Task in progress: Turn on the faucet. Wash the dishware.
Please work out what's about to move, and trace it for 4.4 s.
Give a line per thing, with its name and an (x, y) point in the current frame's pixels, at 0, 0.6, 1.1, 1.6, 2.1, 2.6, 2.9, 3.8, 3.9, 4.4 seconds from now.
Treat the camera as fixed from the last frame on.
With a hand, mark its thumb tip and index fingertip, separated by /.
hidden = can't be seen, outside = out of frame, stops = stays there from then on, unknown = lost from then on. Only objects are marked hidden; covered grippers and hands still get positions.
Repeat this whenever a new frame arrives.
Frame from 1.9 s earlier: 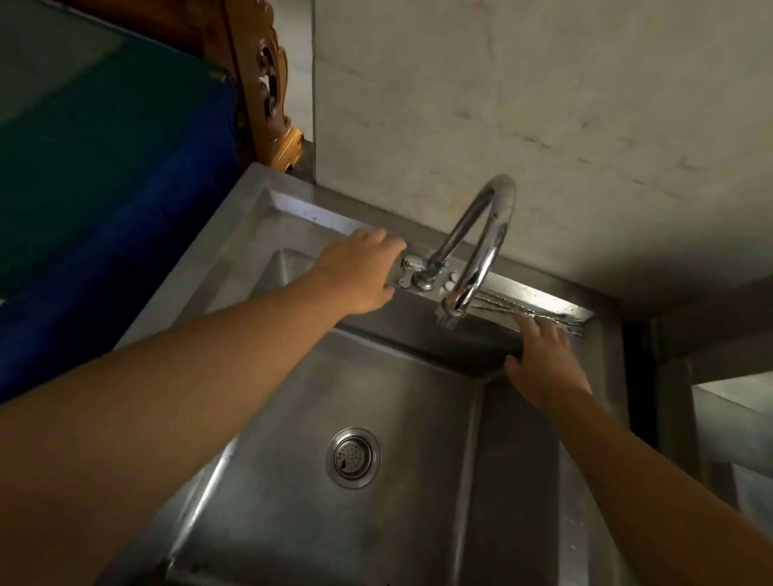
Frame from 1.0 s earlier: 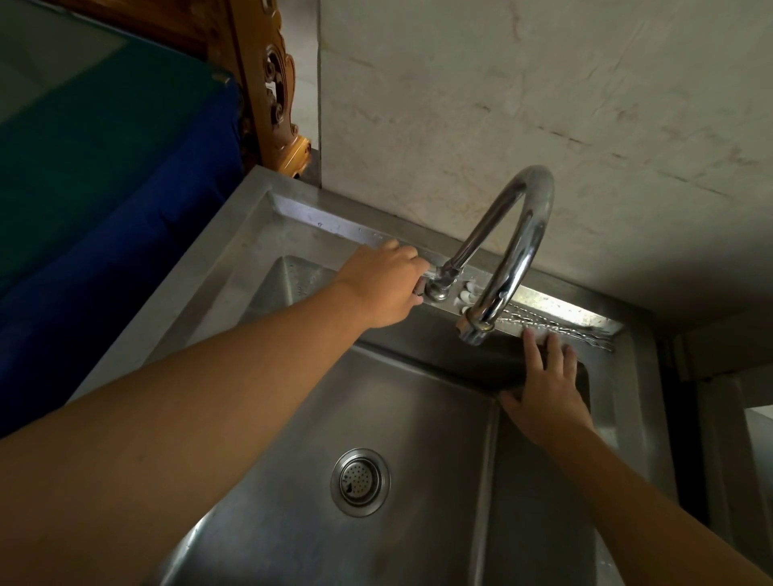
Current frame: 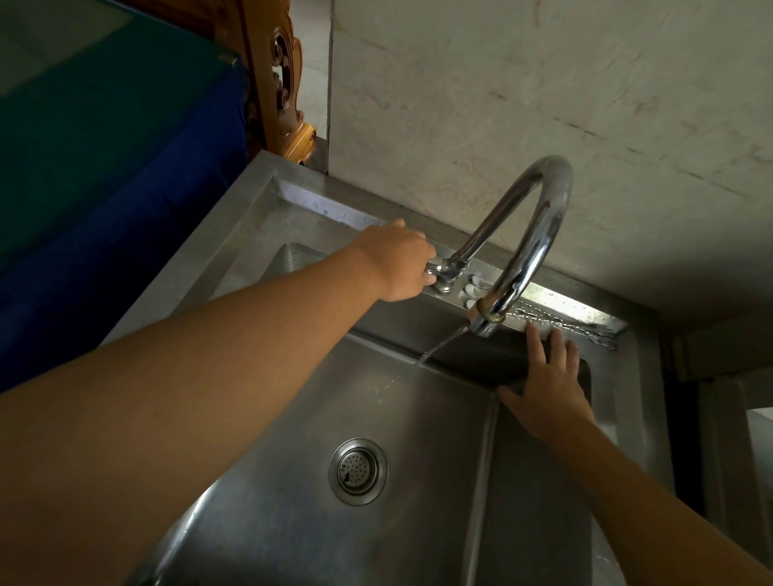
twisted metal bar spoon: (543, 323) (543, 323) (543, 323) (537, 308) (499, 389) (400, 479) (399, 481) (404, 501) (405, 503) (413, 475)
left hand: (429, 274)/(423, 255) (429, 281)/(427, 251) (387, 330)/(391, 261) (391, 330)/(392, 258) (405, 315)/(388, 280) (427, 416)/(427, 425) (429, 408)/(434, 417) (427, 428)/(434, 426) (427, 424)/(436, 422) (434, 410)/(441, 409)
right hand: (501, 389)/(537, 322) (501, 383)/(534, 323) (547, 330)/(545, 316) (550, 318)/(550, 315) (488, 396)/(489, 400) (390, 464)/(393, 480) (424, 434)/(420, 454) (421, 392)/(411, 399) (421, 390)/(412, 399) (437, 342)/(420, 383)

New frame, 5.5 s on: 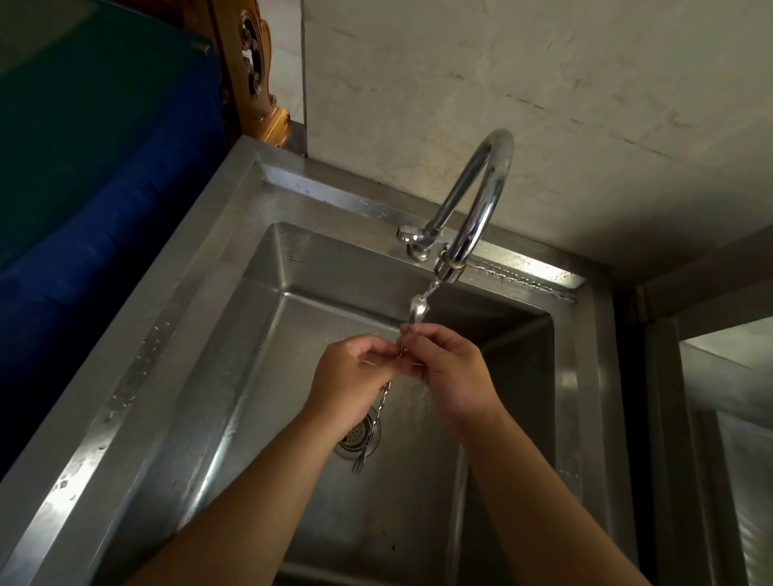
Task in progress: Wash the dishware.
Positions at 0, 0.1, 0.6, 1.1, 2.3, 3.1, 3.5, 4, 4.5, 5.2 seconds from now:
twisted metal bar spoon: (389, 384) (389, 385) (402, 394) (393, 388) (425, 444) (415, 452) stops
twisted metal bar spoon: hidden hidden hidden hidden hidden hidden (509, 273) (502, 273) (500, 268) (430, 354)
left hand: (411, 362)/(402, 357) (411, 362)/(402, 357) (428, 367)/(417, 359) (412, 355)/(413, 348) (370, 303)/(354, 233) (366, 306)/(356, 232) (366, 305)/(356, 231) (363, 304)/(356, 230) (362, 305)/(356, 229) (387, 314)/(385, 309)
right hand: (404, 341)/(399, 335) (405, 340)/(398, 337) (426, 287)/(409, 337) (402, 327)/(399, 334) (427, 418)/(431, 414) (416, 411)/(421, 411) (456, 318)/(457, 313) (504, 274)/(500, 274) (503, 276)/(506, 273) (431, 345)/(434, 343)

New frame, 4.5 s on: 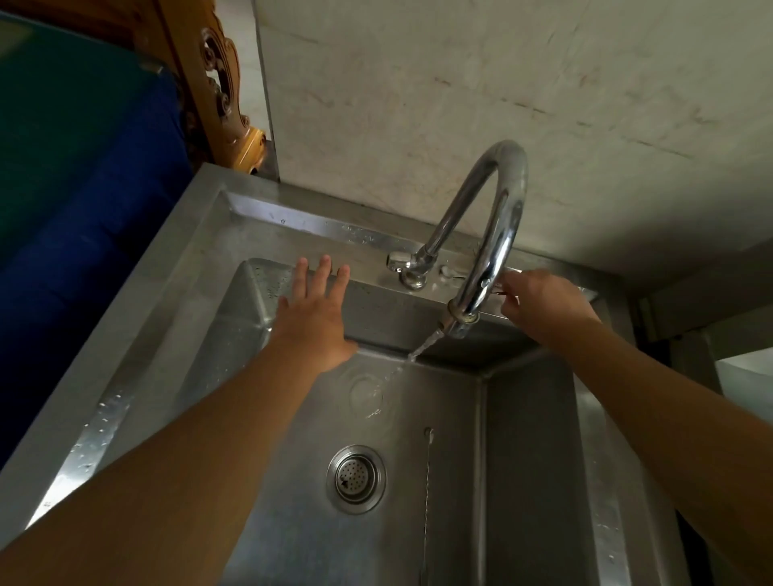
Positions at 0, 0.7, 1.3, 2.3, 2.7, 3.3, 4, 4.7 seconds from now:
twisted metal bar spoon: (505, 290) (437, 408) (390, 466) (389, 487) (401, 493) (392, 477) (389, 474) (395, 456)
left hand: (353, 343)/(340, 259) (382, 355)/(379, 349) (404, 400)/(411, 395) (404, 417)/(409, 411) (417, 420)/(420, 416) (407, 404)/(411, 396) (414, 411)/(406, 408) (424, 405)/(417, 396)
right hand: (508, 298)/(511, 294) (436, 392)/(439, 390) (402, 426)/(401, 433) (403, 384)/(395, 392) (422, 341)/(410, 389) (400, 385)/(396, 384) (404, 390)/(394, 387) (420, 325)/(404, 376)

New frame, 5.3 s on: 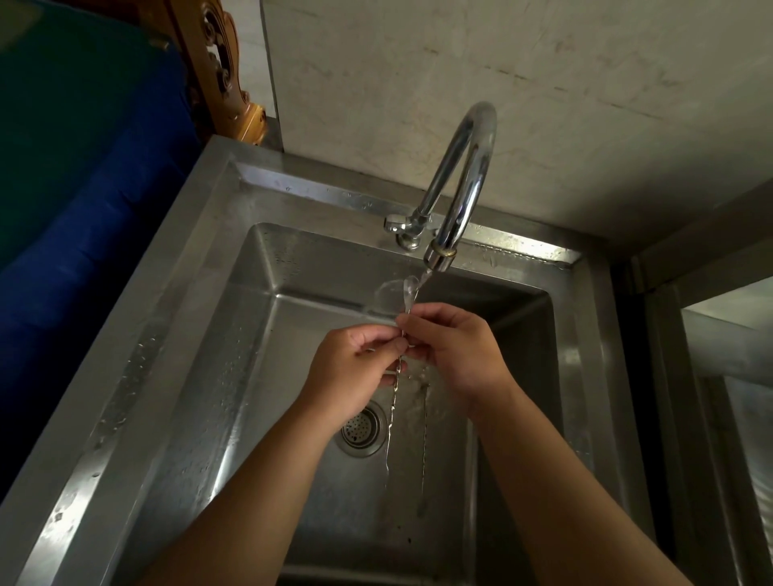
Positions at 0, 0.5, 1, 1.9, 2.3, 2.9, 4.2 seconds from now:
twisted metal bar spoon: (397, 381) (413, 363) (455, 426) (432, 442) stops
twisted metal bar spoon: (501, 250) (501, 250) (501, 250) (501, 250) (501, 250) (492, 242) (386, 379)
left hand: (405, 340)/(415, 334) (412, 327)/(409, 322) (354, 269)/(341, 211) (353, 288)/(340, 212) (356, 290)/(340, 212) (354, 292)/(340, 213) (394, 330)/(396, 331)
right hand: (399, 322)/(400, 318) (425, 323)/(423, 320) (454, 402)/(457, 397) (432, 401)/(439, 402) (454, 310)/(455, 307) (502, 247)/(503, 246) (388, 363)/(385, 366)

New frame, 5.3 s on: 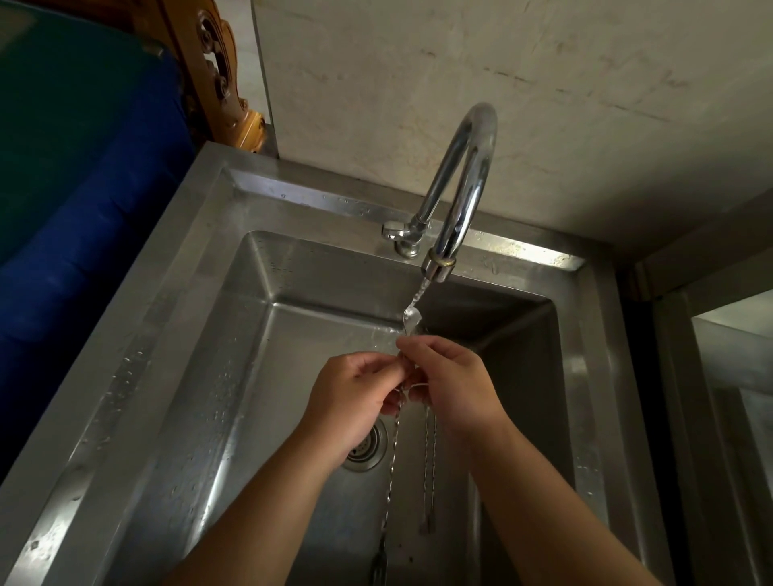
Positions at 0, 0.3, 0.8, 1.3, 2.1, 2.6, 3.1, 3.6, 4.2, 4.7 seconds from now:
twisted metal bar spoon: (425, 462) (425, 462) (425, 462) (425, 462) (425, 462) (425, 462) (425, 462) (425, 462) (429, 464) (403, 428)
twisted metal bar spoon: (434, 462) (434, 462) (434, 462) (434, 462) (434, 462) (434, 462) (434, 462) (434, 462) (431, 464) (404, 429)
twisted metal bar spoon: (395, 442) (387, 435) (392, 424) (392, 423) (388, 409) (396, 414) (396, 410) (377, 443) (370, 457) (383, 448)
left hand: (408, 360)/(417, 371) (400, 360)/(409, 367) (404, 346)/(416, 349) (411, 354)/(415, 355) (415, 358)/(415, 355) (416, 342)/(420, 340) (413, 383)/(411, 370) (379, 404)/(388, 396) (372, 421)/(381, 411) (387, 413)/(385, 405)
right hand: (401, 343)/(393, 356) (394, 335)/(387, 357) (400, 303)/(393, 339) (400, 335)/(393, 344) (409, 316)/(403, 349) (399, 310)/(403, 326) (417, 327)/(413, 343) (426, 444)/(428, 454) (421, 455)/(430, 457) (399, 440)/(399, 445)

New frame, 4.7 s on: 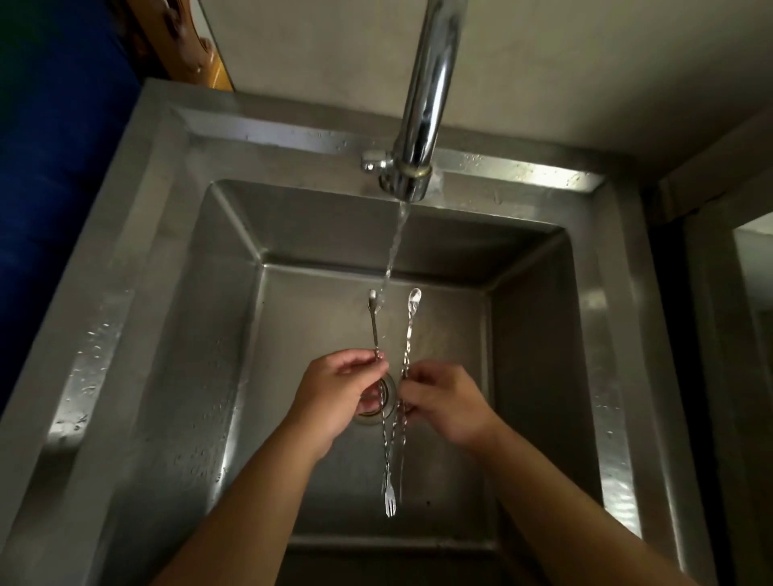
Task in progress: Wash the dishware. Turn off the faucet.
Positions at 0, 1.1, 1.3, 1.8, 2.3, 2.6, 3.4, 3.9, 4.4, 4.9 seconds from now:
twisted metal bar spoon: (405, 381) (377, 421) (393, 415) (367, 404) (345, 408) (369, 352) (377, 352) (371, 436) (443, 318) (447, 305)
twisted metal bar spoon: (406, 381) (376, 425) (392, 420) (365, 408) (341, 413) (367, 353) (375, 354) (368, 442) (443, 318) (445, 304)
twisted metal bar spoon: (382, 402) (384, 398) (395, 393) (379, 380) (364, 384) (379, 342) (386, 345) (384, 406) (449, 315) (462, 305)
left hand: (386, 366)/(384, 358) (400, 337)/(418, 342) (404, 339)/(434, 345) (382, 326)/(415, 338) (375, 319)/(393, 363) (395, 315)/(417, 332) (382, 303)/(405, 344) (387, 337)/(393, 386) (381, 262)/(380, 253) (364, 251)/(366, 157)
right hand: (401, 393)/(401, 398) (389, 348)/(404, 337) (402, 302)/(384, 322) (380, 268)/(347, 299) (378, 264)/(354, 290) (398, 226)/(371, 250) (391, 255)/(382, 251) (381, 306)/(360, 329) (460, 274)/(433, 283) (478, 274)/(456, 263)

